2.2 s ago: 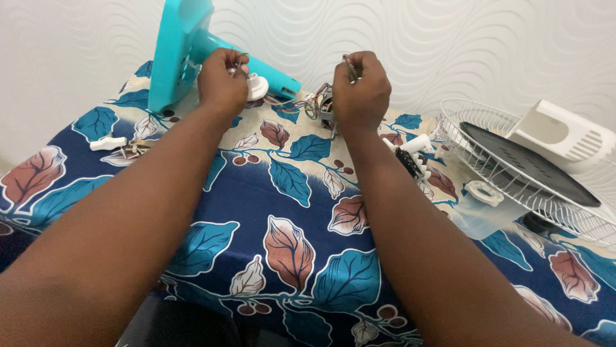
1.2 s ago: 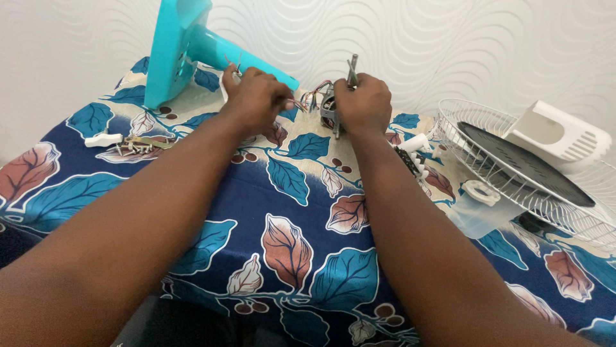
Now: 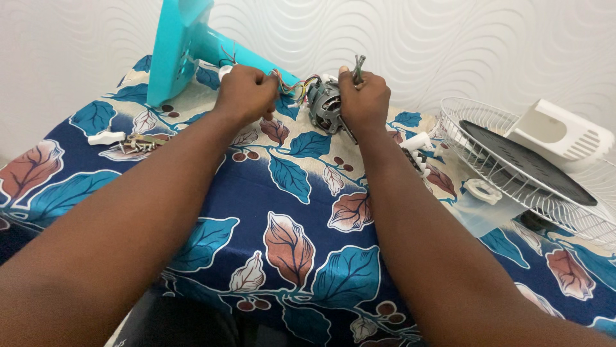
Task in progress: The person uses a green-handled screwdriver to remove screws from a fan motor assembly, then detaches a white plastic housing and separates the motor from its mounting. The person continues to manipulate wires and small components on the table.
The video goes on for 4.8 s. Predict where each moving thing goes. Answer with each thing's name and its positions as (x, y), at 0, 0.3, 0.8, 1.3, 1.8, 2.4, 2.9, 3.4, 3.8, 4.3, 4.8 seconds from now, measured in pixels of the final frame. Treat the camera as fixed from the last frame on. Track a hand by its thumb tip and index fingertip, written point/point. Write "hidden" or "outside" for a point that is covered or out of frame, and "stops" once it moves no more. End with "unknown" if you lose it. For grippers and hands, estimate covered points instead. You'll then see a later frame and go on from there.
green-handled screwdriver: (357, 74) (356, 74) (352, 72) (339, 70) (310, 82) (323, 70) (322, 71) (318, 72) (324, 75) (319, 78) (317, 75)
left hand: (276, 80)/(271, 97) (294, 99)/(296, 93) (304, 89)/(303, 92) (299, 78)/(277, 70) (286, 66)/(270, 64) (294, 81)/(290, 73) (293, 74)/(288, 72) (294, 79)/(289, 71) (293, 75)/(288, 69) (292, 75)/(290, 68) (294, 80)/(295, 72)
right hand: (343, 68)/(346, 88) (341, 68)/(346, 86) (332, 73)/(343, 68) (327, 61)/(336, 56) (297, 94)/(296, 76) (299, 80)/(298, 76) (300, 77)/(299, 76) (299, 75)/(305, 78) (304, 71)/(309, 79) (293, 75)/(301, 71) (296, 74)/(303, 72)

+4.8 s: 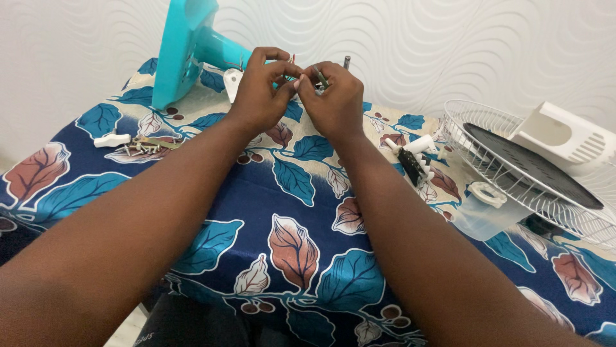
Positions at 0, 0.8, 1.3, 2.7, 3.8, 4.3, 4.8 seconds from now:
left hand: (297, 84)/(299, 75) (294, 85)/(298, 77) (295, 85)/(298, 77) (299, 80)/(295, 75) (291, 68)/(289, 70) (289, 64)/(288, 61) (293, 64)/(294, 62)

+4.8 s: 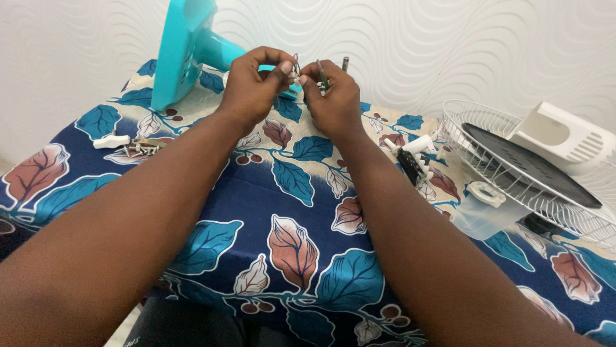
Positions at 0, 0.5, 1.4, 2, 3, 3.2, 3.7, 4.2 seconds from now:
left hand: (291, 63)/(293, 61) (284, 65)/(287, 63) (297, 79)/(294, 66) (298, 72)/(292, 67) (264, 50)/(260, 54) (267, 54)/(254, 70) (296, 67)/(291, 57) (289, 68)/(290, 59)

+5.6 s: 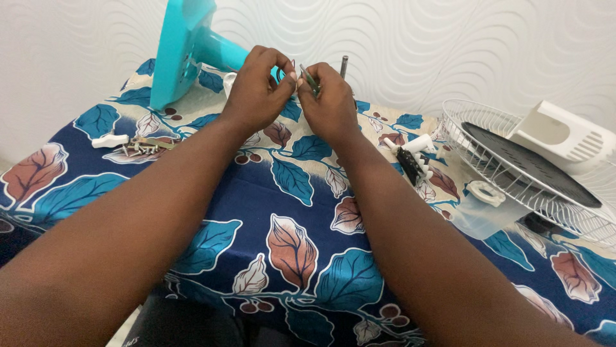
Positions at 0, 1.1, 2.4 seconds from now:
left hand: (295, 76)/(288, 71) (288, 72)/(286, 64) (281, 60)/(277, 56)

